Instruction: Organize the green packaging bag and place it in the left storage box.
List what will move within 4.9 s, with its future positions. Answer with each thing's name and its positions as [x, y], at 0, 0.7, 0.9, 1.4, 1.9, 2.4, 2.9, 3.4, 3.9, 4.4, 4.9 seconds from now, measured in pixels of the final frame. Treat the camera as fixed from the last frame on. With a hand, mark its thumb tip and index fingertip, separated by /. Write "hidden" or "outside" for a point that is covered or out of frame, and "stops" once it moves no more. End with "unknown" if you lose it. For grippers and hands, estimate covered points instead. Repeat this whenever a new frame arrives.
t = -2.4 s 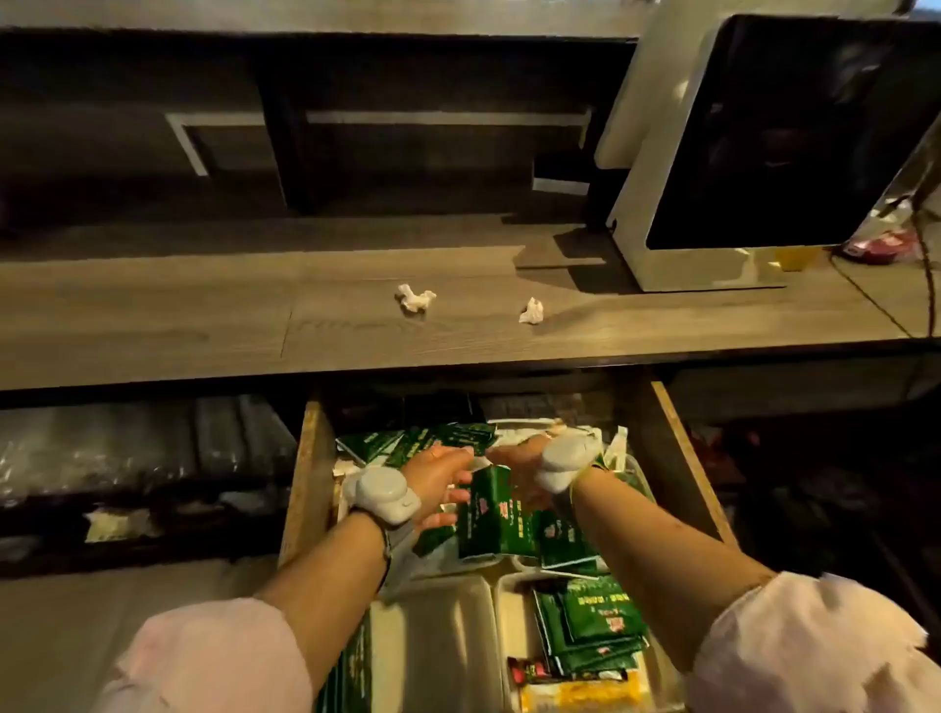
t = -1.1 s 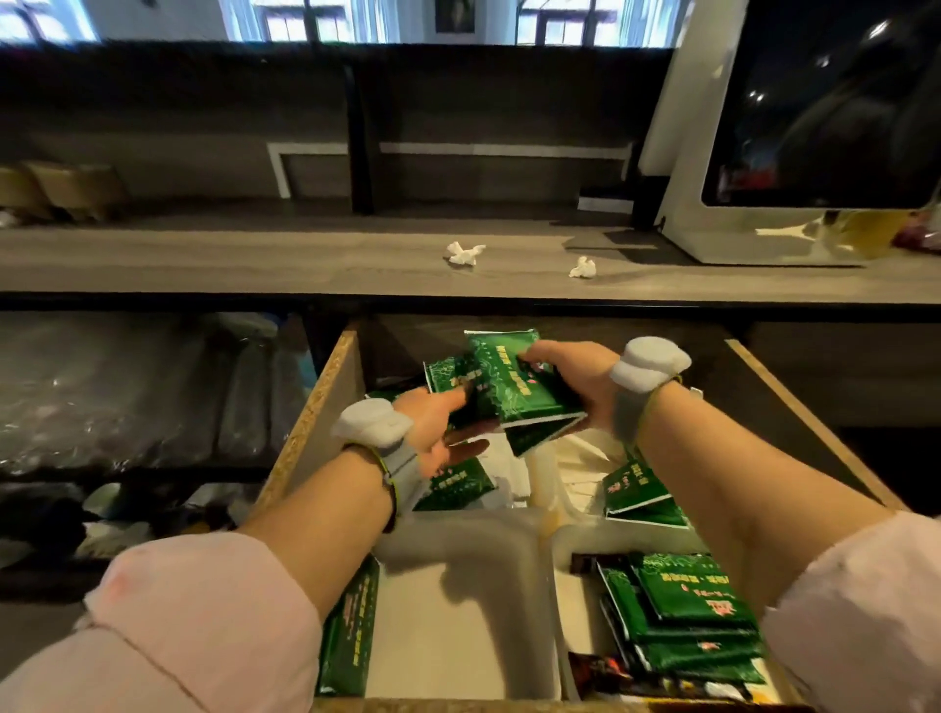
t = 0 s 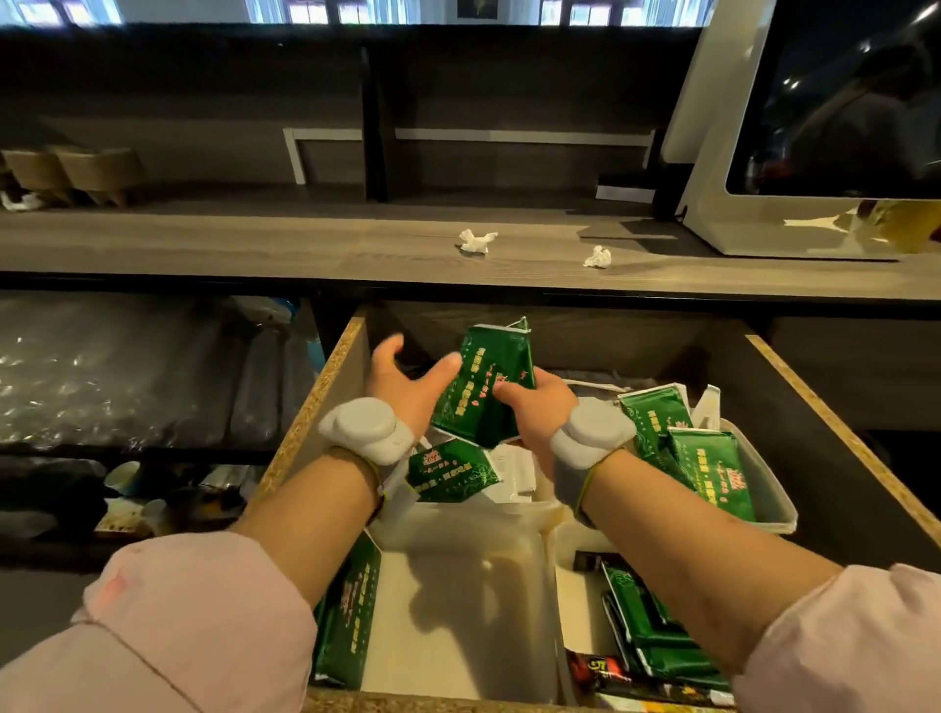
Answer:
stack of green packets: [485, 382] [394, 421] [398, 418] [521, 440] [528, 459] [556, 457] [548, 454] [547, 440] [562, 448] stops
green packet: [448, 470] [437, 472] [467, 402] hidden hidden hidden hidden hidden hidden hidden hidden
green packet: [648, 484] [648, 484] [650, 486] [654, 492] [638, 415] hidden hidden hidden hidden hidden hidden
green packet: [713, 470] [713, 470] [713, 470] [713, 470] [713, 470] [711, 499] [688, 419] [615, 406] hidden hidden hidden
green packet: hidden hidden hidden hidden hidden hidden [755, 496] [755, 496] [717, 495] [703, 441] hidden
left hand: [454, 360]/[411, 347] [438, 387]/[400, 391] [434, 366]/[394, 369] [556, 396]/[544, 419] [550, 398]/[553, 434] [570, 426]/[584, 444] [565, 425]/[574, 443] [561, 400]/[572, 419] [566, 433]/[573, 441] [565, 437]/[568, 444] [578, 407]/[602, 431]
right hand: [497, 385]/[491, 374] [448, 466]/[440, 435] [468, 388]/[480, 389] [637, 464]/[641, 458] [644, 417]/[637, 397] [670, 449]/[686, 437] [676, 386]/[678, 376] [601, 378]/[593, 400] [673, 408]/[683, 397] [676, 413]/[696, 401] [587, 425]/[560, 413]

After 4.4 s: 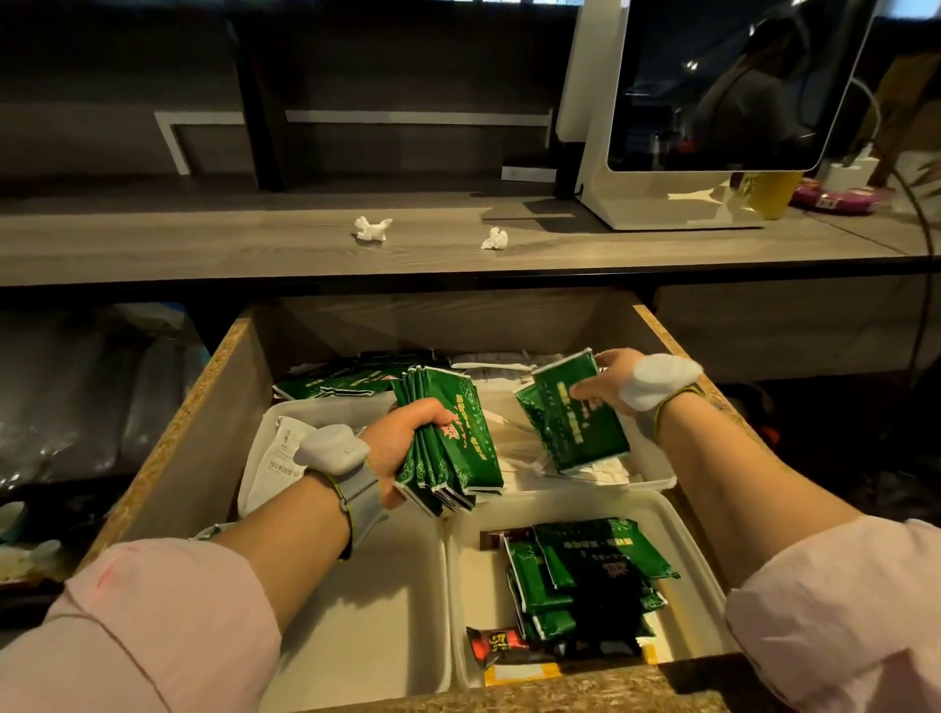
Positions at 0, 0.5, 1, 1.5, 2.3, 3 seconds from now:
stack of green packets: [445, 438] [444, 436] [440, 440] [405, 438] [298, 608] [306, 606]
green packet: [532, 412] [544, 417] [553, 421] [436, 424] hidden hidden
left hand: [458, 421]/[462, 427] [464, 390]/[489, 411] [462, 405]/[462, 417] [419, 393]/[424, 414] [312, 542]/[290, 479] [296, 551]/[309, 537]
right hand: [566, 386]/[589, 371] [475, 407]/[452, 398] [562, 424]/[587, 403] [403, 396]/[421, 402] [321, 584]/[331, 591] [302, 642]/[323, 642]

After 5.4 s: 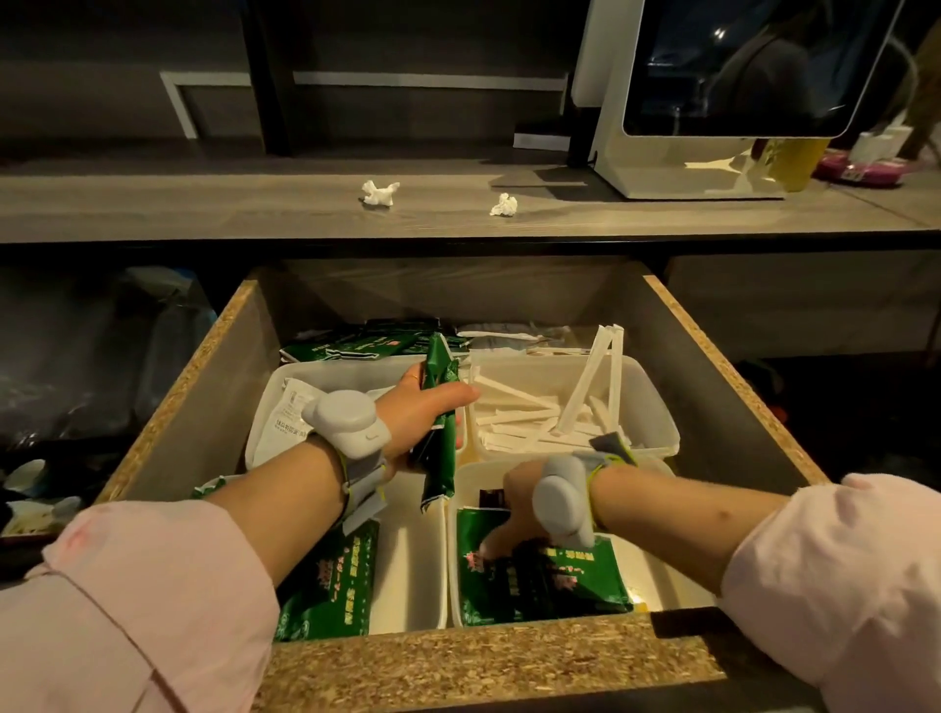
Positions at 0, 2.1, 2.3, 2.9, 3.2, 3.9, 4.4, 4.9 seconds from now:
pile of green packets: [537, 573] [377, 524] [380, 540] [380, 544] [381, 562] [388, 543] stops
bunch of green packets: [368, 341] [368, 341] [368, 341] [368, 341] [368, 341] [323, 326] [310, 359] [323, 379]
left hand: [478, 388]/[456, 376] [390, 521]/[382, 551] [392, 506]/[370, 553] [381, 557]/[330, 558] [376, 520]/[361, 530] [338, 368]/[347, 362] [352, 328]/[282, 320] [348, 362]/[336, 351]
right hand: [501, 553]/[519, 521] [397, 524]/[415, 533] [395, 514]/[414, 533] [397, 523]/[404, 533] [404, 515]/[389, 526] [356, 338]/[352, 350] [336, 399]/[333, 411] [413, 355]/[432, 358]

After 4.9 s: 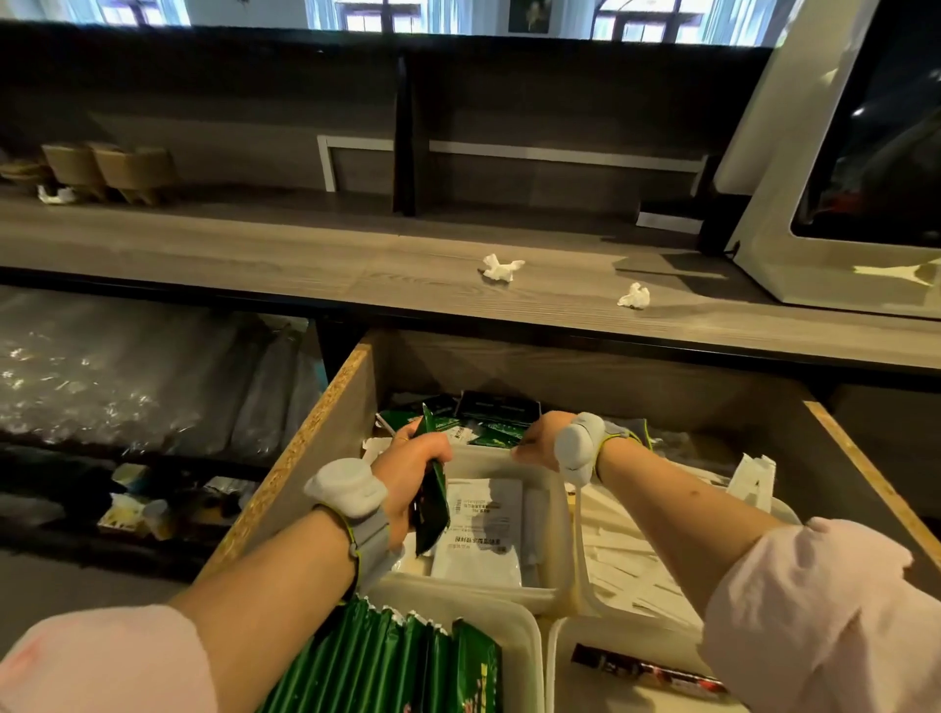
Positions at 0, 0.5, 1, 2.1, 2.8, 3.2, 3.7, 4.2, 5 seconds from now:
bunch of green packets: [429, 485] [427, 479] [431, 477] [422, 464] [409, 464] [400, 452] [389, 470] [393, 462] [502, 526]
green packet: [500, 432] [510, 411] hidden hidden hidden hidden hidden hidden hidden
green packet: hidden hidden hidden hidden [468, 396] [420, 430] hidden hidden hidden
green packet: hidden hidden hidden hidden hidden [442, 413] [419, 421] [461, 382] hidden
left hand: [450, 455]/[435, 433] [443, 446]/[442, 430] [437, 444]/[454, 448] [437, 442]/[440, 444] [423, 418]/[416, 440] [430, 399]/[457, 439] [405, 433]/[396, 450] [415, 415]/[412, 441] [478, 399]/[546, 477]
right hand: [513, 448]/[531, 451] [538, 390]/[531, 398] [484, 440]/[477, 448] [480, 444]/[458, 447] [499, 398]/[484, 394] [437, 465]/[411, 457] [432, 434]/[435, 420] [484, 388]/[471, 359] [462, 515]/[463, 485]

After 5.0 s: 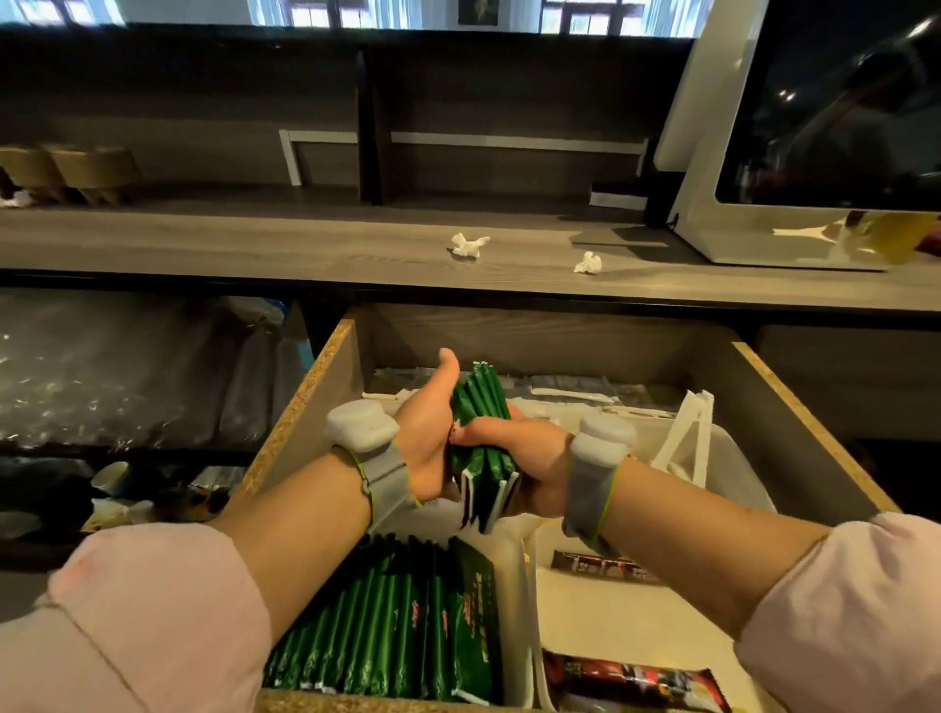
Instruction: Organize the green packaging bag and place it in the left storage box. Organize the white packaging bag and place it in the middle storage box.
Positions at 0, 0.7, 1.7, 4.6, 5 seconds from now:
pile of green packets: [448, 620] [451, 636] [401, 634] [424, 614] [424, 614]
bunch of green packets: [484, 441] [521, 502] [490, 584] [481, 609] [481, 609]
stack of white sachets: [466, 470] [466, 470] [466, 470] [495, 398] [468, 427]
left hand: [456, 347]/[518, 410] [486, 596]/[471, 584] [473, 623]/[462, 615] unknown
right hand: [450, 439]/[449, 418] [490, 495]/[491, 499] [470, 521]/[502, 590] [497, 380]/[505, 396] [473, 431]/[476, 440]

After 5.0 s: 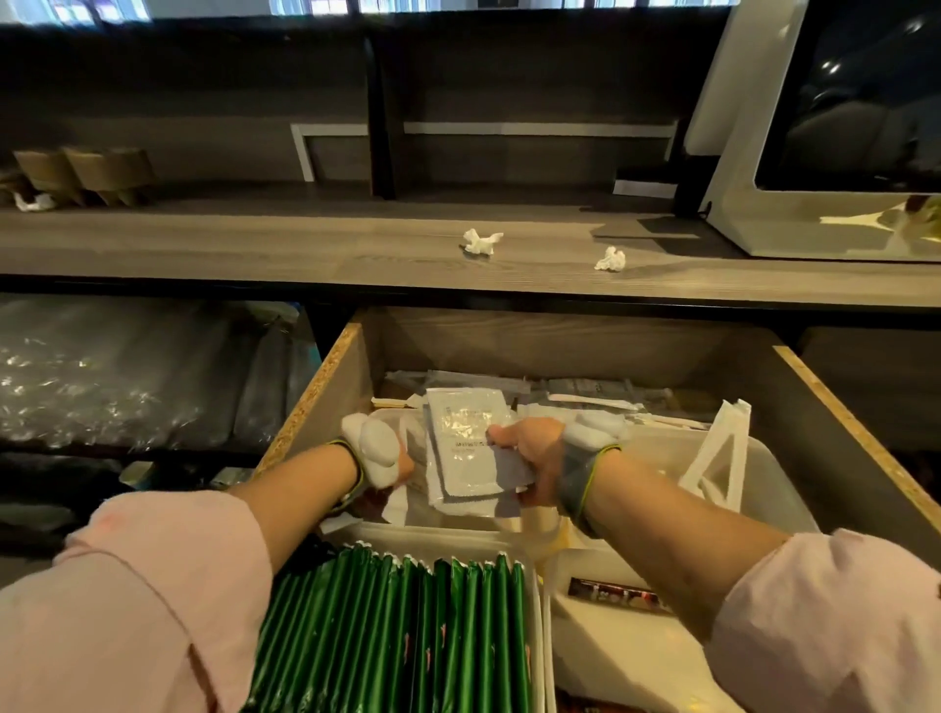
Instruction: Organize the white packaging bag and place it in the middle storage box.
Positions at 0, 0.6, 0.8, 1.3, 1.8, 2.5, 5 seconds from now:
stack of white sachets: [473, 445] [412, 467] [422, 478] [468, 499] stops
bunch of white sachets: [566, 404] [566, 404] [566, 404] [552, 404] [515, 377] [454, 436] [459, 423]
left hand: [408, 442]/[412, 460] [378, 447]/[385, 427] [406, 446]/[420, 443] [469, 445]/[481, 447] [496, 358]/[456, 344] [450, 424]/[453, 425] [451, 376]/[480, 402]
right hand: [481, 445]/[485, 456] [449, 511]/[446, 495] [464, 483]/[448, 473] [573, 406]/[576, 408] [500, 346]/[491, 360] [547, 409]/[546, 404] [472, 425]/[465, 433]

